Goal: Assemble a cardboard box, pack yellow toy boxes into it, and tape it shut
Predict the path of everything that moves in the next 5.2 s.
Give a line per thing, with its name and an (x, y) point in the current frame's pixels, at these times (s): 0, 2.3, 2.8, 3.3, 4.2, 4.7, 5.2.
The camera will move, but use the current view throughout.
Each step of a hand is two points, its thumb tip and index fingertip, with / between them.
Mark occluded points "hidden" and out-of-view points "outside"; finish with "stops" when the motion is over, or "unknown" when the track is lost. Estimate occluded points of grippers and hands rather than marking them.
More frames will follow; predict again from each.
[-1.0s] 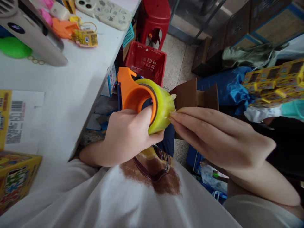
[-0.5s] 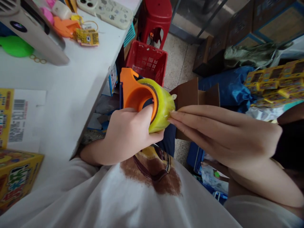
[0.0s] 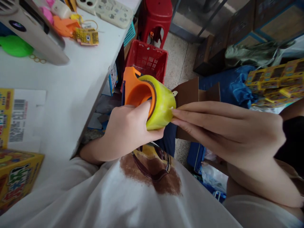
orange tape dispenser with yellowish tape roll: (150, 100) (152, 106) (156, 109) (154, 106) (150, 107) (149, 106) (154, 109)
left hand: (157, 122)/(148, 116) (159, 128)/(151, 121) (165, 131)/(151, 126) (166, 128)/(154, 121) (157, 126)/(152, 128) (156, 125)/(154, 127) (160, 129)/(154, 127)

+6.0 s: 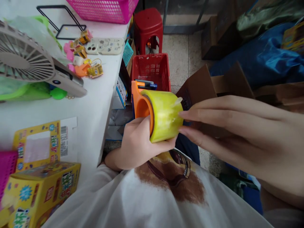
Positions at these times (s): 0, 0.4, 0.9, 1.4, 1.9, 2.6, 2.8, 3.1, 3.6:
left hand: (170, 130)/(160, 129) (170, 128)/(158, 131) (173, 131)/(160, 132) (170, 131)/(158, 135) (170, 133)/(160, 131) (170, 131)/(158, 136) (170, 130)/(158, 134) (171, 130)/(160, 135) (171, 134)/(161, 137)
right hand: (188, 127)/(174, 123) (181, 123)/(169, 125) (185, 137)/(169, 131) (183, 120)/(175, 118) (175, 136)/(162, 131) (176, 122)/(169, 126) (189, 125)/(185, 113) (184, 130)/(173, 131) (182, 126)/(178, 119)

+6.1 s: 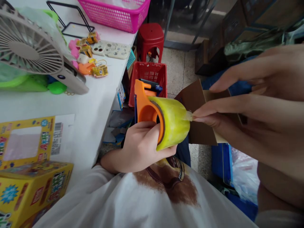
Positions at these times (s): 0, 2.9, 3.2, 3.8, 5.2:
orange tape dispenser with yellowish tape roll: (161, 118) (154, 117) (154, 116) (156, 117) (159, 120)
left hand: (172, 135)/(163, 138) (173, 135)/(161, 135) (168, 132)/(160, 132) (171, 135)/(164, 135) (173, 139)/(167, 137)

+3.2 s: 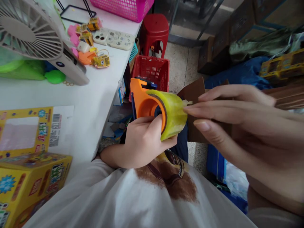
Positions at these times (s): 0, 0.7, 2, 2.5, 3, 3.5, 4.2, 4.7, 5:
orange tape dispenser with yellowish tape roll: (158, 111) (160, 112) (163, 115) (169, 116) (173, 119) (173, 117) (179, 122) stops
left hand: (172, 128)/(164, 127) (175, 131)/(168, 130) (177, 135)/(171, 133) (181, 139)/(175, 138) (182, 140)/(174, 139) (185, 136)/(177, 137) (184, 143)/(177, 143) (185, 144)/(177, 145) (186, 146)/(180, 144)
right hand: (196, 123)/(183, 118) (183, 132)/(181, 121) (191, 135)/(185, 127) (203, 116)/(200, 119) (228, 98)/(224, 99) (207, 128)/(195, 124) (215, 113)/(207, 123) (223, 117)/(215, 120) (227, 130)/(203, 136)

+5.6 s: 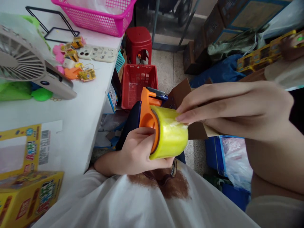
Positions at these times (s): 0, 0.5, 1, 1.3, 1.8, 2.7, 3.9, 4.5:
orange tape dispenser with yellowish tape roll: (163, 125) (160, 123) (168, 126) (172, 117) (168, 127) (169, 120) (168, 121) (166, 120)
left hand: (173, 147)/(163, 147) (170, 142)/(165, 142) (173, 152)/(162, 151) (168, 145)/(171, 134) (177, 153)/(177, 128) (176, 149)/(173, 137) (174, 150)/(168, 147) (171, 147)/(167, 139)
right hand: (194, 116)/(177, 124) (186, 127)/(173, 126) (191, 129)/(184, 136) (193, 139)/(178, 140) (186, 137)/(173, 138) (205, 150)/(181, 146) unknown

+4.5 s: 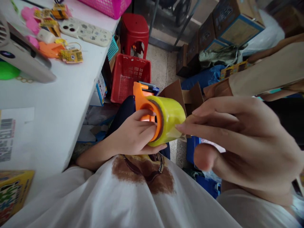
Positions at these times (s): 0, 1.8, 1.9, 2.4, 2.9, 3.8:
orange tape dispenser with yellowish tape roll: (161, 117) (164, 118) (165, 117) (165, 115) (168, 117) (164, 115)
left hand: (164, 145)/(161, 136) (162, 141)/(158, 141) (161, 140)/(159, 142) (157, 133)/(164, 119) (166, 147)/(163, 137) (167, 141)/(168, 118)
right hand: (191, 148)/(180, 128) (206, 122)/(194, 146) (205, 124)/(198, 144) (189, 121)/(180, 128) (191, 113)/(194, 120) unknown

